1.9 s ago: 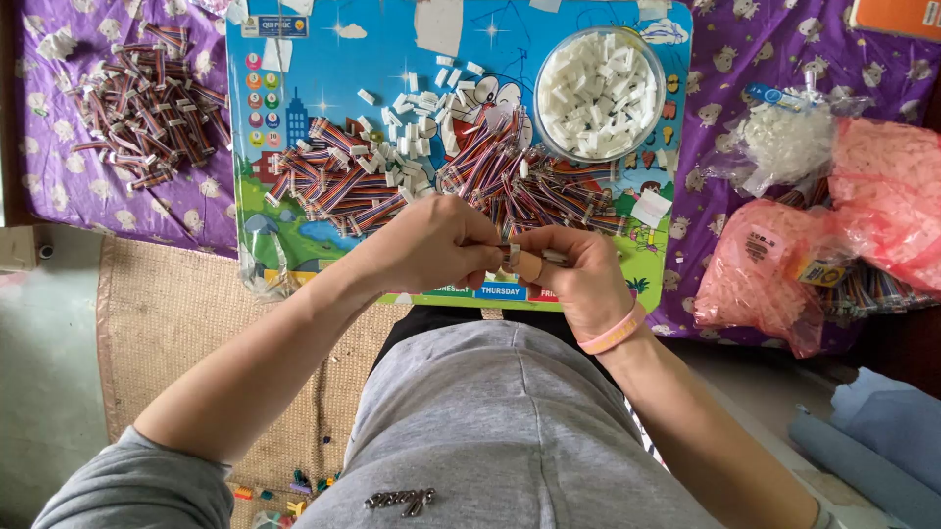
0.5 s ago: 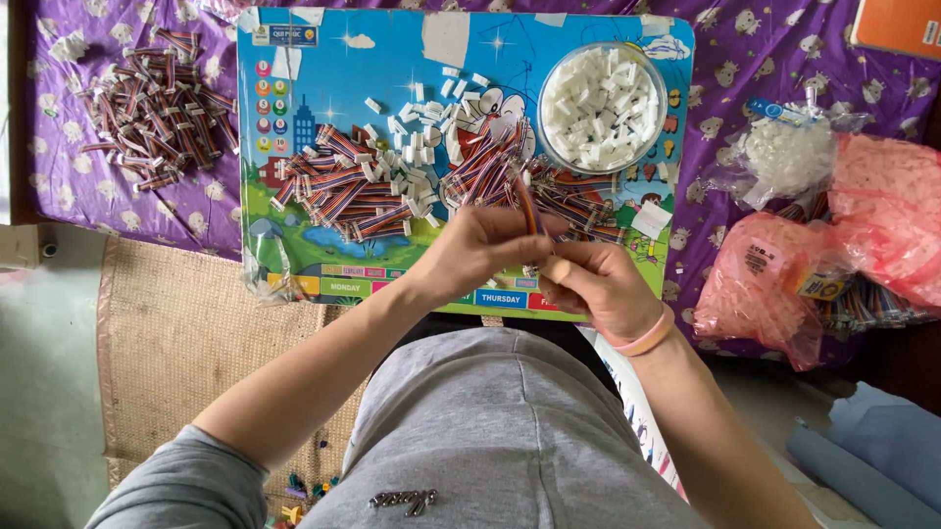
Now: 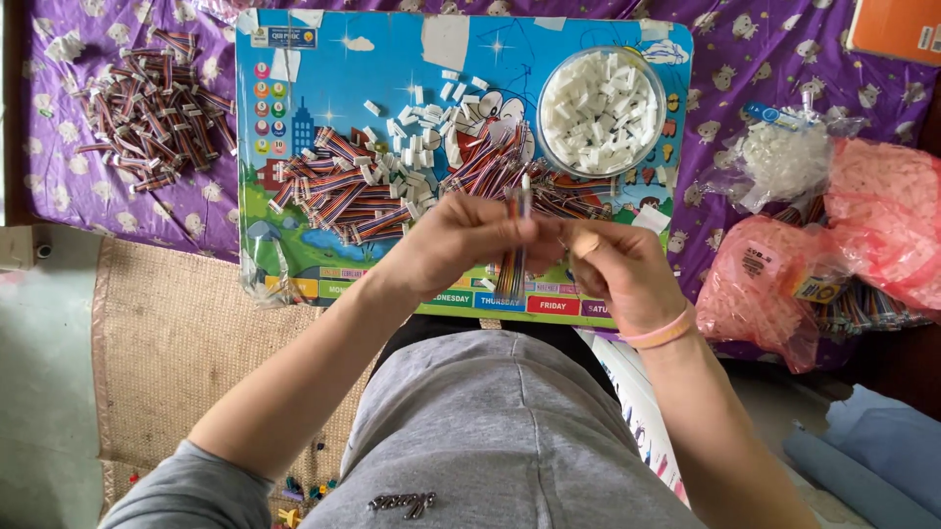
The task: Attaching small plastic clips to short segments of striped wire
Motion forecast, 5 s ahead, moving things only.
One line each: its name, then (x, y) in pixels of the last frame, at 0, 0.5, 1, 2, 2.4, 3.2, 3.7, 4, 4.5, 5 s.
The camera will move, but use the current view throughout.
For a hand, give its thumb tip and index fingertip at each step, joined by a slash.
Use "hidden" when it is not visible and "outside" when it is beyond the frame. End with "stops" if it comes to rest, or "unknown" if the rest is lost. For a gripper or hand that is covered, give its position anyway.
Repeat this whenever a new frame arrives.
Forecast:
striped wire segment: (518, 242) (524, 264) (520, 244) (524, 273) (524, 281) (523, 275) (522, 273) (521, 261) (525, 250) (514, 252)
small white plastic clip: hidden hidden (562, 245) (546, 267) (542, 269) (543, 267) (538, 271) (531, 260) (535, 252) (524, 255)
left hand: (536, 227)/(551, 236) (558, 245)/(559, 259) (534, 247)/(543, 255) (532, 285)/(540, 292) (521, 287)/(532, 291) (523, 283)/(526, 287) (518, 285)/(526, 285) (520, 271)/(526, 279) (517, 258)/(528, 275) (508, 259)/(511, 276)
right hand: (573, 238)/(551, 231) (557, 213)/(552, 215) (560, 227)/(550, 204) (548, 258)/(527, 231) (553, 267)/(539, 254) (557, 271)/(541, 250) (544, 272)/(538, 258) (532, 265)/(533, 249) (534, 257)/(535, 242) (521, 260)/(524, 244)

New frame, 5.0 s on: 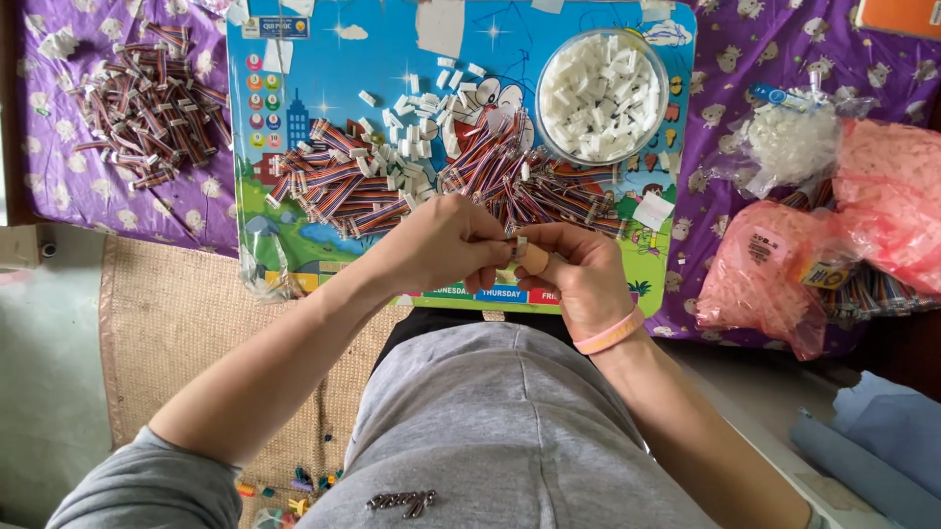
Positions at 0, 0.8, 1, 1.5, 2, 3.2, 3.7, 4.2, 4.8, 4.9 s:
striped wire segment: (507, 245) (499, 244) (501, 241) (401, 214) (289, 184) stops
striped wire segment: hidden hidden hidden hidden (580, 236) (521, 246) (512, 222) (522, 254) stops
small white plastic clip: hidden hidden hidden hidden hidden hidden (553, 231) (538, 242) (547, 248) (546, 251)
left hand: (503, 252)/(507, 270) (498, 243)/(483, 252) (503, 238)/(487, 257) (401, 188)/(391, 193) (497, 240)/(506, 240) (553, 221)/(558, 238) (526, 218)/(535, 234) (533, 263)/(532, 283) (523, 267)/(523, 280) (522, 264)/(522, 280)
right hand: (517, 253)/(520, 237) (517, 251)/(514, 235) (512, 247)/(513, 232) (586, 217)/(584, 217) (606, 249)/(604, 266) (560, 191)/(554, 203) (558, 243)/(542, 189) (545, 253)/(537, 227) (555, 257)/(541, 237) (555, 259)/(542, 239)

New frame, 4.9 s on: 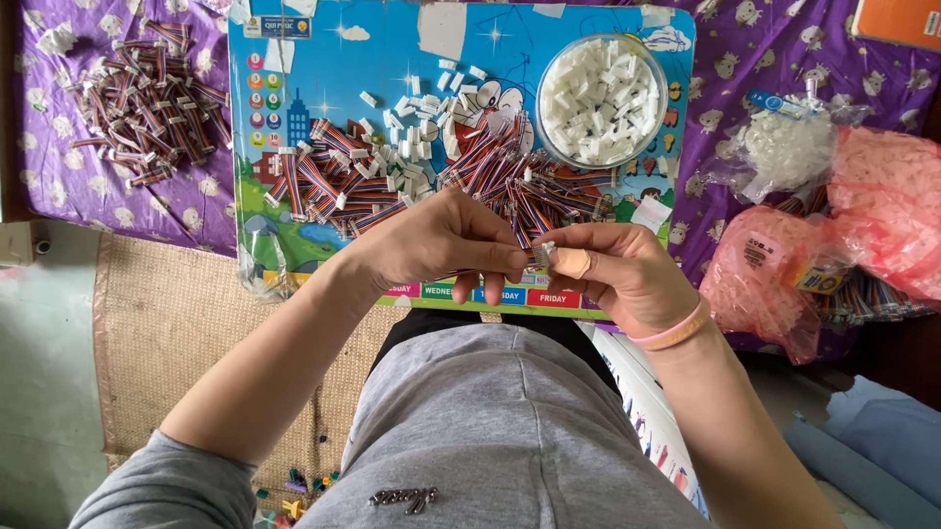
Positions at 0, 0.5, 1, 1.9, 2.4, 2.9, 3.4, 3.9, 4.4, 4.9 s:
striped wire segment: (523, 262) (521, 274) (526, 263) (531, 242) (522, 247) (292, 176) (287, 196) stops
striped wire segment: hidden hidden hidden hidden hidden (536, 223) (523, 220) (521, 212) (515, 269) (523, 234)
small white plastic clip: (547, 253) (544, 260) (543, 257) (539, 238) (529, 245) hidden hidden hidden hidden hidden
left hand: (524, 265)/(524, 281) (522, 271)/(522, 286) (524, 265)/(530, 273) (521, 235)/(516, 257) (517, 240)/(507, 267) (338, 178)/(335, 181) (522, 244)/(539, 236) (543, 227)/(538, 250) (557, 254)/(553, 282) (531, 224)/(537, 236)
right hand: (556, 260)/(543, 240) (555, 266)/(542, 243) (545, 263)/(545, 244) (542, 248)/(541, 230) (523, 254)/(524, 240) (549, 248)/(553, 248) (558, 249)/(548, 256) (525, 264)/(531, 287) (549, 217)/(538, 216) (554, 208)/(546, 204)

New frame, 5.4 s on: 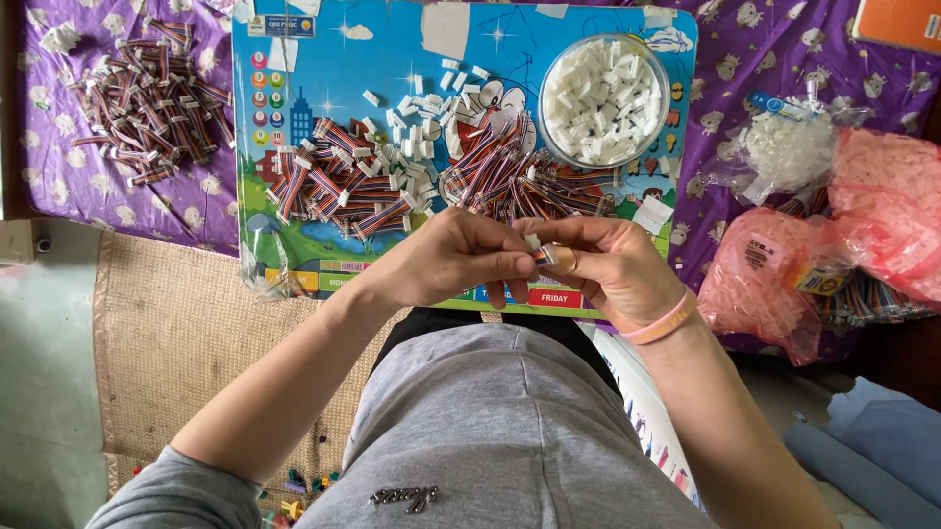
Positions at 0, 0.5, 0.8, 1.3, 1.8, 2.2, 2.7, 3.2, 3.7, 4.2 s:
striped wire segment: (529, 260) (528, 269) (525, 270) (510, 272) (506, 271) (513, 268) (513, 269) (518, 270) stops
small white plastic clip: (534, 242) (554, 258) (554, 258) (547, 260) (546, 264) (546, 258) (543, 262) (544, 266) stops
right hand: (539, 254)/(530, 232) (565, 263)/(553, 248) (565, 262)/(551, 244) (562, 265)/(546, 246) (560, 271)/(546, 252) (565, 262)/(544, 246) (558, 263)/(540, 245) (553, 270)/(543, 252) (536, 272)/(535, 254) (537, 268)/(537, 252)

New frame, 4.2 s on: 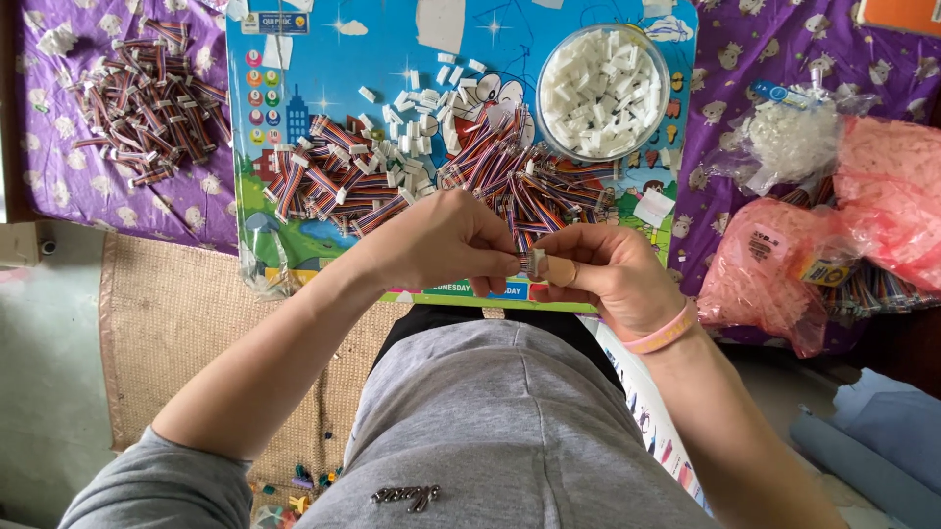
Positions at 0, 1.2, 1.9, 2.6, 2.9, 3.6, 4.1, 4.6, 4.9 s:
striped wire segment: (518, 264) (520, 237) (510, 220) (521, 214) (519, 212) (311, 181) stops
small white plastic clip: (537, 264) (533, 234) (541, 220) (536, 222) (530, 217) hidden hidden hidden hidden
handful of white plastic clips: hidden hidden hidden hidden hidden hidden (602, 87) (647, 81) (601, 136)
left hand: (514, 268)/(522, 273) (521, 240)/(519, 267) (534, 225)/(518, 219) (509, 226)/(501, 220) (506, 227)/(507, 220) (346, 185)/(339, 177) (407, 211)/(407, 206) (515, 220)/(494, 233) (493, 215)/(493, 226)
right hand: (535, 263)/(534, 247) (530, 238)/(530, 221) (538, 225)/(539, 216) (537, 224)/(535, 214) (531, 221)/(529, 212) (562, 111)/(589, 88) (576, 100)/(589, 104) (660, 38)/(649, 48) (603, 97)/(590, 99)

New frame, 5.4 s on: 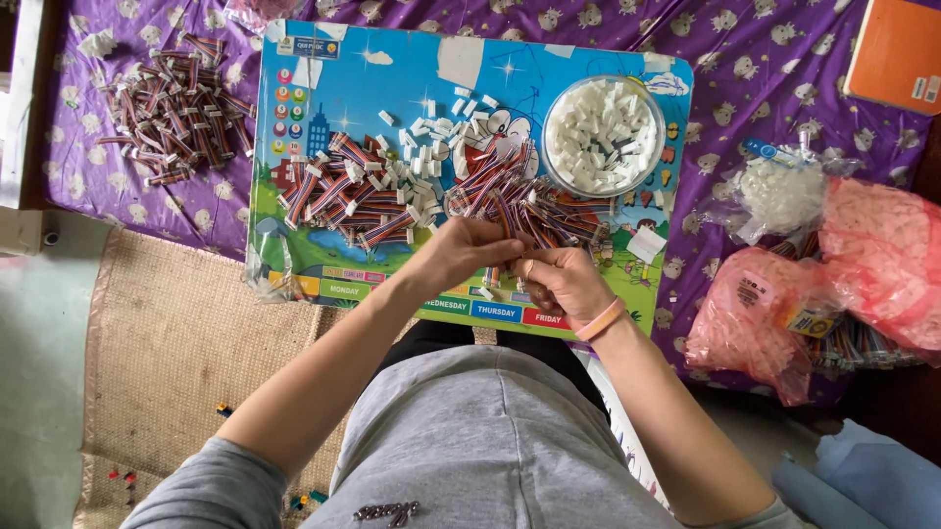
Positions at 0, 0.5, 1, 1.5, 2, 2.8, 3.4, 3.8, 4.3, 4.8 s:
striped wire segment: (501, 253) (503, 265) (522, 255) (518, 256) (507, 268) (507, 271) (515, 269) (517, 269) (519, 263) (516, 271)
small white plastic clip: hidden hidden hidden (546, 248) (539, 257) (539, 265) (535, 264) (534, 270) (533, 263) (528, 274)
handful of white plastic clips: (592, 198) (580, 227) (566, 263) (562, 278) (572, 283) (581, 288) (578, 261) stops
left hand: (519, 244)/(514, 261) (526, 228)/(533, 245) (519, 231)/(528, 238) (521, 262)/(528, 271) (513, 271)/(517, 284) (512, 275)/(512, 284) (516, 273)/(521, 278) (513, 273)/(518, 279) (515, 272)/(516, 283) (512, 281)/(519, 285)
right hand: (516, 268)/(515, 270) (550, 232)/(538, 231) (553, 200)/(529, 209) (538, 263)/(527, 239) (552, 260)/(537, 246) (549, 273)/(541, 252) (541, 268)/(537, 252) (532, 275)/(533, 260) (540, 267)/(537, 255) (534, 278)/(532, 267)

